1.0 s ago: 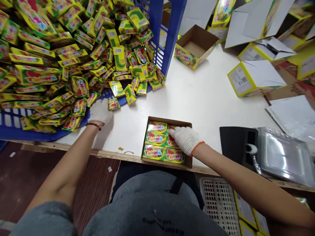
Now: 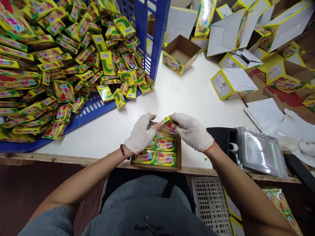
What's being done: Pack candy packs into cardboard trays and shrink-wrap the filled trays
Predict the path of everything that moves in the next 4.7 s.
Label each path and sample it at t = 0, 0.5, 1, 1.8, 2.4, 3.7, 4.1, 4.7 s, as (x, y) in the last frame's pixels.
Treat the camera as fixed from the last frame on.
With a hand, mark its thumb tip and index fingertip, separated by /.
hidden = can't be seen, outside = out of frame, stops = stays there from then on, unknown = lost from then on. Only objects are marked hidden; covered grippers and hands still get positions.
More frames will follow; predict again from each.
cardboard tray of candy packs: (157, 148) (158, 144) (158, 146) (157, 149) (151, 150) stops
yellow-green candy pack: (168, 126) (171, 132) (170, 134) (165, 135) hidden hidden hidden hidden
yellow-green candy pack: hidden hidden hidden (115, 95) (146, 114) (138, 161) stops
yellow-green candy pack: hidden hidden hidden hidden hidden (116, 92) (125, 109) (144, 145)
left hand: (161, 125)/(157, 121) (166, 144)/(169, 137) (167, 157)/(175, 137) (134, 111)/(129, 103) (132, 123)/(136, 122) (121, 98)/(113, 91) unknown
right hand: (172, 125)/(167, 123) (175, 124)/(172, 124) (177, 127)/(174, 130) (172, 126)/(171, 128) (146, 117)/(143, 117) (147, 140)/(146, 138) (148, 130)/(149, 120) (151, 133)/(149, 128)

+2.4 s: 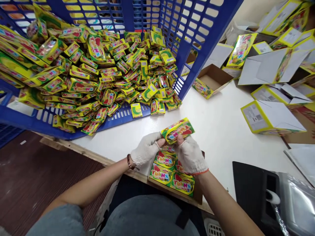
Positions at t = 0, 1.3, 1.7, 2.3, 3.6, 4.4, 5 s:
yellow-green candy pack: (177, 130) (162, 176) stops
yellow-green candy pack: hidden (147, 102) (153, 120) (166, 160) stops
yellow-green candy pack: hidden hidden hidden hidden (187, 158) (186, 166) (186, 166)
left hand: (163, 136)/(164, 135) (150, 109)/(145, 102) unknown
right hand: (177, 134)/(172, 132) (169, 155)/(167, 152) (174, 147)/(176, 136) (173, 149)/(171, 143) (191, 149)/(179, 150) (188, 183)/(182, 182) (172, 155)/(168, 153)

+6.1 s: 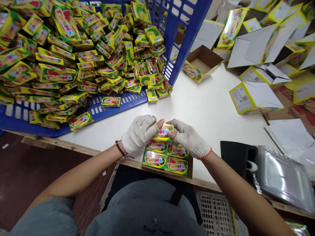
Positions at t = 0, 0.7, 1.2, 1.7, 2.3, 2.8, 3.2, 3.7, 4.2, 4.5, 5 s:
yellow-green candy pack: (165, 131) (184, 136) (179, 139) (181, 140) (180, 141) (179, 142) (178, 144) hidden hidden hidden hidden
yellow-green candy pack: (111, 102) (111, 102) (111, 102) (111, 102) (114, 105) (161, 150) (150, 165) stops
yellow-green candy pack: (81, 121) (81, 121) (81, 121) (81, 121) (81, 121) (81, 121) (112, 123) (160, 149) (152, 150) (152, 147) (152, 147)
yellow-green candy pack: hidden hidden hidden hidden hidden hidden hidden hidden (122, 106) (168, 126) (152, 138)
left hand: (156, 134)/(164, 122) (181, 136)/(182, 135) (170, 146)/(171, 141) (168, 151)/(166, 150) (117, 111)/(112, 105) (103, 132)/(103, 125) (116, 130)/(110, 119) (137, 128)/(133, 114) (116, 115)/(114, 113) (141, 126)/(140, 118) (83, 86)/(77, 79)
right hand: (169, 131)/(165, 127) (194, 136)/(188, 136) (180, 141)/(177, 136) (175, 149)/(171, 140) (170, 149)/(167, 140) (160, 151)/(162, 146) (152, 161)/(150, 155) (163, 143)/(164, 143) (155, 144)/(155, 136) (165, 131)/(167, 124) (156, 137)/(152, 132)

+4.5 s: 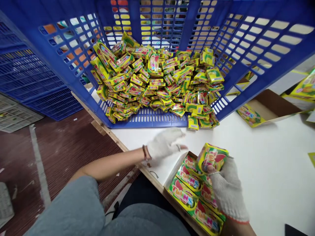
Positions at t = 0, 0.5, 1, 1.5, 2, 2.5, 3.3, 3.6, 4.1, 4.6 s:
yellow-green candy pack: (213, 159) (188, 163) (193, 160) (195, 159) (194, 157) stops
yellow-green candy pack: hidden (147, 92) (192, 138) (200, 145) (213, 160) (210, 185) stops
yellow-green candy pack: hidden hidden hidden hidden hidden hidden hidden (213, 165) (209, 172) (213, 171)
yellow-green candy pack: hidden hidden hidden hidden hidden hidden (175, 100) (175, 100) (174, 105) (212, 135)
left hand: (184, 146)/(184, 138) (151, 98)/(149, 93) (187, 142)/(184, 134) (195, 150)/(191, 141) (205, 162)/(203, 153) (198, 183)/(201, 180) unknown
right hand: (208, 163)/(210, 156) (193, 164)/(189, 157) (196, 173)/(194, 158) (185, 175)/(190, 154) (223, 165)/(233, 146) (209, 200)/(203, 194) (208, 174)/(208, 169) (215, 162)/(210, 156) (207, 179)/(201, 175) (209, 175)/(204, 173)

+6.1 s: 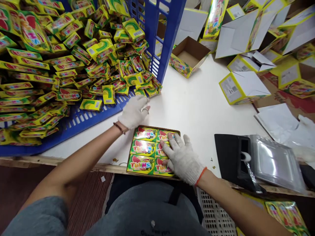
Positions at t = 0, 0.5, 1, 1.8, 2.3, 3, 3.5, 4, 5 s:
yellow-green candy pack: hidden (142, 93) (160, 138) (140, 166) stops
yellow-green candy pack: hidden hidden hidden (136, 126) (144, 149) stops
yellow-green candy pack: hidden hidden hidden hidden (92, 106) (144, 128) (146, 133) (145, 134) (143, 132)
left hand: (149, 109)/(150, 106) (137, 94)/(136, 95) (122, 112)/(127, 116) (133, 131)/(128, 126) (97, 109)/(100, 104) (144, 125)/(143, 120) (140, 131)/(142, 128) (136, 131)/(138, 127) (156, 162)/(156, 143)
right hand: (163, 159)/(162, 142) (166, 153)/(164, 138) (160, 134)/(157, 121) (147, 141)/(147, 127) (138, 144)/(133, 144) (150, 125)/(143, 125) (149, 130)/(149, 132) (147, 139)/(142, 133) (146, 116)/(140, 104)

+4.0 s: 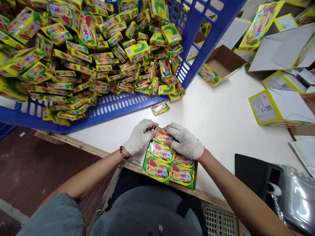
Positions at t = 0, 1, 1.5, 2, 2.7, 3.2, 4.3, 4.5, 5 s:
yellow-green candy pack: (160, 108) (160, 108) (176, 112) (180, 171) (182, 175) stops
yellow-green candy pack: hidden hidden hidden (158, 89) (192, 142) (183, 156) stops
yellow-green candy pack: hidden hidden hidden hidden (169, 119) (166, 118) (191, 143) (191, 139) (185, 141)
left hand: (156, 132)/(157, 128) (170, 168)/(173, 148) (153, 112)/(154, 104) (152, 93)/(152, 89) (178, 147)/(177, 137) (176, 114)/(170, 109) (185, 139)/(187, 138) (178, 137)/(181, 134) (178, 140)/(180, 135)
right hand: (165, 141)/(161, 135) (167, 118)/(163, 106) (177, 120)/(176, 109) (185, 182)/(180, 167) (199, 154)/(206, 134) (184, 149)/(181, 150) (195, 141)/(193, 139) (197, 140)/(195, 139) (184, 143)/(183, 134)

